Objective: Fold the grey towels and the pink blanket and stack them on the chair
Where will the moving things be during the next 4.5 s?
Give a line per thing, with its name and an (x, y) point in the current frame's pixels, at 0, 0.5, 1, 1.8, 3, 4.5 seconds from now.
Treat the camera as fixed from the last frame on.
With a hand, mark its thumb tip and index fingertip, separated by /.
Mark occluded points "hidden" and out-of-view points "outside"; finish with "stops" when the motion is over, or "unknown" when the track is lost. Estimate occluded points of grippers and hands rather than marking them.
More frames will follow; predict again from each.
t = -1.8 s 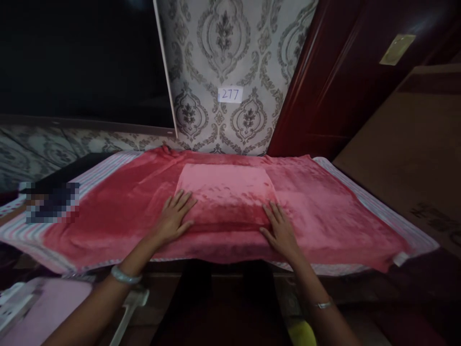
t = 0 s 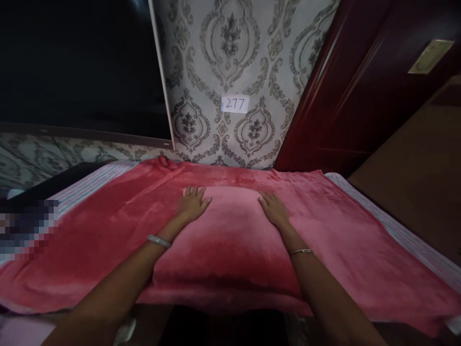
folded pink blanket: (230, 231) (234, 230) (237, 230) (235, 230) (240, 227) (231, 230)
left hand: (210, 199)/(204, 190) (210, 200)/(204, 186) (210, 235)/(209, 214) (184, 276)/(200, 248) (174, 151)/(168, 136) (162, 260)/(187, 239)
right hand: (260, 199)/(259, 193) (259, 204)/(261, 192) (255, 237)/(253, 219) (282, 286)/(280, 254) (302, 158)/(300, 158) (273, 266)/(258, 248)

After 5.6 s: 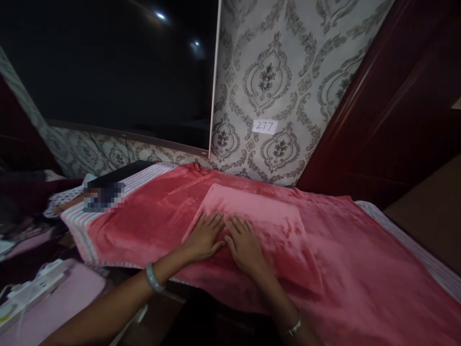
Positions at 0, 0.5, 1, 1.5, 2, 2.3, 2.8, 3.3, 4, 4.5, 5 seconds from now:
folded pink blanket: (252, 229) (254, 233) (254, 234) (254, 230) (254, 231) (253, 231) (248, 226) (247, 226) (239, 224) (250, 224) (250, 225)
left hand: (225, 244)/(227, 223) (199, 216)/(198, 218) (203, 212)/(196, 218) (215, 197)/(208, 201) (230, 191)/(229, 185) (230, 197)/(228, 191) (245, 196)/(242, 187) (266, 217)/(271, 207) (288, 222)/(294, 211) (262, 218)/(266, 206) (210, 219)/(205, 206)
right hand: (229, 238)/(224, 222) (222, 244)/(217, 227) (223, 237)/(217, 225) (205, 245)/(203, 226) (205, 240)/(202, 222) (204, 244)/(202, 223) (234, 251)/(227, 234) (238, 262)/(233, 239) unknown

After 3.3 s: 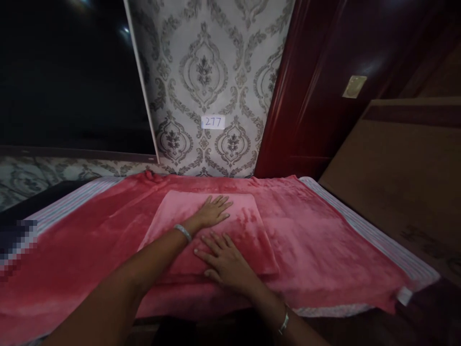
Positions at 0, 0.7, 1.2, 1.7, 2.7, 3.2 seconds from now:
folded pink blanket: (209, 231) (204, 229) (211, 228) (211, 229) (231, 243) (231, 259)
left hand: (228, 215)/(232, 203) (249, 214)/(253, 202) (223, 218)/(226, 204) (162, 238)/(159, 223) (185, 270)/(179, 239) (190, 284)/(169, 245)

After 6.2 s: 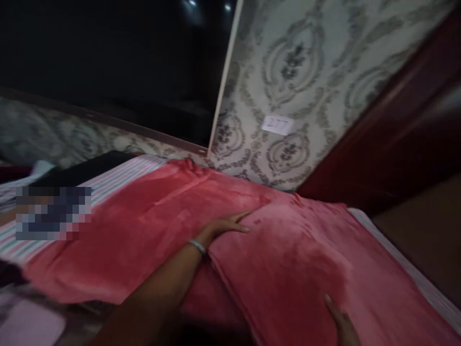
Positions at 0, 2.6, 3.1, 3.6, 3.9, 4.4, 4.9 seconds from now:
folded pink blanket: (281, 269) (258, 249) (254, 248) (254, 242) (256, 244) (253, 243) (249, 242)
right hand: (327, 283)/(322, 285) (348, 289)/(340, 285) (335, 291)/(328, 277) (318, 273)/(316, 257) (320, 279)/(314, 262) (323, 276)/(315, 268) (310, 229)/(306, 234)

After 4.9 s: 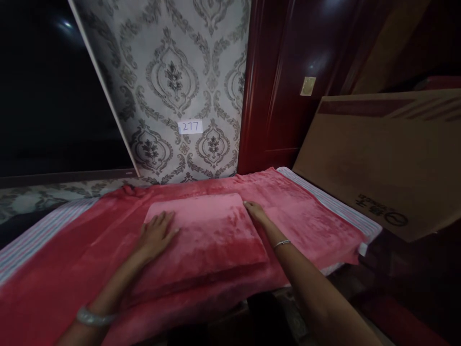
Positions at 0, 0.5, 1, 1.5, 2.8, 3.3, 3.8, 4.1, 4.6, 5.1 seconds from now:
left hand: (177, 229)/(173, 214) (181, 207)/(176, 203) (182, 208)/(177, 204) (184, 208)/(179, 205) (141, 287)/(167, 258) (188, 261)/(200, 240) (215, 249)/(220, 229) (208, 215)/(209, 203) (197, 220)/(196, 205) (180, 235)/(181, 221)
right hand: (240, 201)/(241, 207) (238, 201)/(238, 204) (233, 200)/(238, 191) (225, 210)/(229, 200) (262, 257)/(240, 241) (228, 277)/(215, 256) (210, 291)/(199, 268) (211, 289)/(198, 267) (214, 255)/(207, 236) (217, 252)/(214, 233)

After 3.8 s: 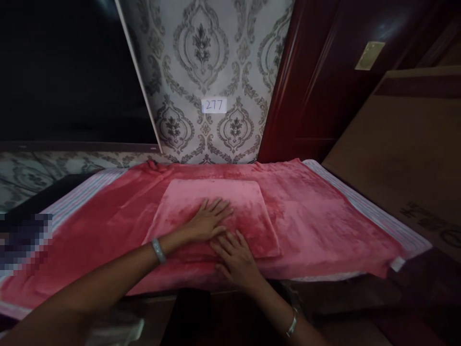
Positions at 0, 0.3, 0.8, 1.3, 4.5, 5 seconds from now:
folded pink blanket: (213, 216) (214, 216) (213, 216) (212, 212) outside hidden
left hand: (226, 228)/(233, 211) (222, 196)/(224, 185) (211, 199)/(211, 185) (194, 210)/(195, 197) outside/(440, 125) unknown
right hand: (217, 263)/(209, 242) (218, 262)/(209, 241) (225, 234)/(219, 215) (228, 231)/(227, 214) unknown

